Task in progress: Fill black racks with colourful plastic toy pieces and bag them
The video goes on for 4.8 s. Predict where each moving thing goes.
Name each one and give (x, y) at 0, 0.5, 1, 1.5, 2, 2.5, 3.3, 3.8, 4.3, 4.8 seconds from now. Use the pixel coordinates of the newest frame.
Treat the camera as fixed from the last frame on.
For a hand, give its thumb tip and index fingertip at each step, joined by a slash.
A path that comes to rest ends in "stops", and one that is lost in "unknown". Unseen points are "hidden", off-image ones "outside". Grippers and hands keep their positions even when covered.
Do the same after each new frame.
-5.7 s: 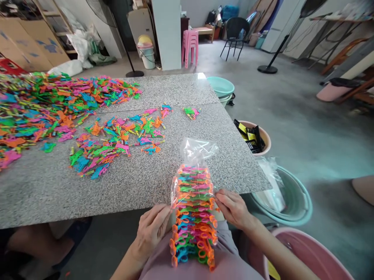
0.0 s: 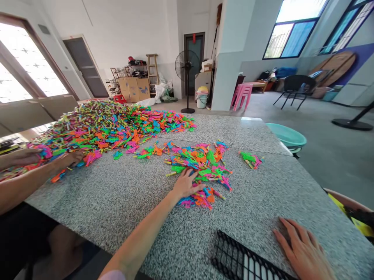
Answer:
black plastic rack: (251, 263) (251, 263) (251, 263) (251, 263) (221, 272) (231, 262) outside stops
small pile of colourful toy pieces: (196, 167) (203, 173) (215, 176) (223, 175) (232, 173) (229, 171) stops
orange and blue toy pieces: hidden hidden hidden hidden hidden (275, 226) (217, 251) (214, 254) (212, 256) (205, 264)
left hand: (203, 187)/(198, 173) (159, 152)/(154, 147) (193, 165)/(192, 158) (216, 176)/(211, 164) (242, 220)/(235, 193) outside outside outside unknown

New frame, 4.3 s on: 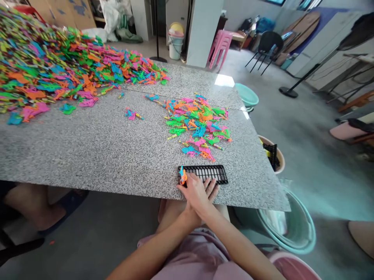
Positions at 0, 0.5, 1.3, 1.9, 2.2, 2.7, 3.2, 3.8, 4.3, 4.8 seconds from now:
orange and blue toy pieces: (183, 176) (178, 181) (178, 181) (176, 178) (174, 182) (185, 185) (185, 185) (185, 185) hidden hidden
pink and green toy pieces: hidden (201, 157) (210, 156) (181, 169) (182, 175) stops
pink and orange toy pieces: hidden hidden hidden (203, 156) (203, 156) (203, 168) (205, 174) (183, 184) (185, 180) (185, 180)
blue and pink toy pieces: hidden (189, 150) (189, 150) (189, 150) (189, 150) (189, 150) (189, 150) (189, 150) (185, 151) (210, 160)
right hand: (187, 185)/(189, 175) (204, 167)/(209, 166) (207, 165)/(207, 165) (180, 172)/(175, 166) (204, 151)/(198, 149) (195, 176)/(195, 176) (189, 184)/(188, 183) (182, 187)/(181, 181) (186, 147)/(181, 145) (190, 167)/(196, 165)

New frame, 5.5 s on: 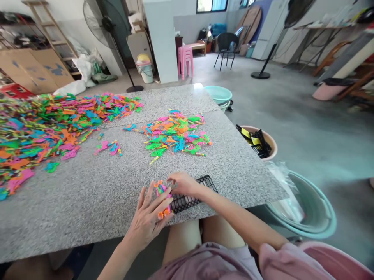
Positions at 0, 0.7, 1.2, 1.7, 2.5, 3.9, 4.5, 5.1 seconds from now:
green and pink toy pieces: hidden (182, 193) (168, 201) (168, 198) (168, 198) hidden hidden hidden
pink and green toy pieces: hidden hidden hidden (198, 146) (214, 153) (165, 199) hidden hidden
green and pink toy pieces: hidden hidden hidden hidden hidden (195, 151) (193, 149) (168, 201)
left hand: (168, 209)/(173, 198) (168, 207)/(170, 200) (170, 207)/(173, 194) (166, 204)/(171, 195) (168, 204)/(171, 199) (166, 207)/(170, 199) (160, 208)/(167, 202) (159, 215)/(163, 203)
right hand: (174, 182)/(171, 177) (178, 207)/(176, 206) (180, 201)/(174, 195) (203, 156)/(199, 153) (204, 168)/(203, 166) (179, 179)/(174, 173) (199, 146)/(195, 148) (166, 214)/(167, 210)

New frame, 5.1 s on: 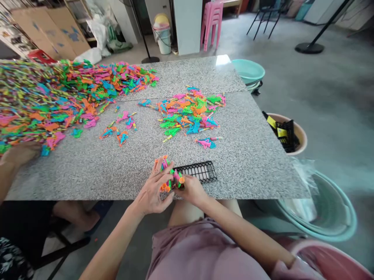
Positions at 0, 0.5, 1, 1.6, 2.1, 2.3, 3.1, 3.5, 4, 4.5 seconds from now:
green and pink toy pieces: (178, 180) (180, 178) (180, 177) (173, 177) (170, 179) (170, 176) hidden hidden hidden hidden
blue and pink toy pieces: (206, 143) (206, 143) (206, 143) (206, 143) (206, 143) (206, 143) (177, 166) (169, 172) hidden hidden
pink and blue toy pieces: hidden hidden hidden hidden hidden hidden (209, 121) (209, 121) (239, 145) (226, 147)
right hand: (175, 191)/(176, 187) (175, 188)/(177, 186) (176, 188)/(179, 187) (177, 186)/(176, 183) (175, 188)/(173, 184) (195, 164)/(190, 158) (173, 168)/(171, 167) (191, 139)/(187, 131) (236, 142)/(233, 139) (229, 156)/(230, 157)

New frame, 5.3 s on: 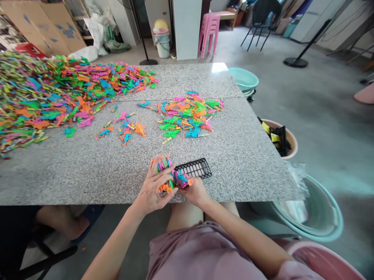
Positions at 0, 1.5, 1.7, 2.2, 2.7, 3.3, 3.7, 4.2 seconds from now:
pink and blue toy pieces: (182, 180) (173, 180) (173, 180) hidden hidden hidden hidden hidden
blue toy pieces: (193, 132) (201, 142) (188, 159) (173, 169) stops
green and blue toy pieces: hidden hidden hidden hidden (198, 132) (195, 139) (193, 143) (182, 172)
left hand: (173, 187)/(174, 183) (174, 187)/(175, 180) (174, 187)/(175, 179) (172, 187)/(175, 179) (171, 186)/(175, 178) (172, 186)/(175, 178) (173, 186)/(175, 178) (174, 185)/(177, 172)
right hand: (178, 188)/(180, 188) (193, 158)/(195, 157) (178, 169)/(177, 164) (171, 169)/(165, 165) (214, 138)/(209, 137) (205, 146)/(199, 148) (202, 148)/(201, 149) (178, 186)/(178, 182)

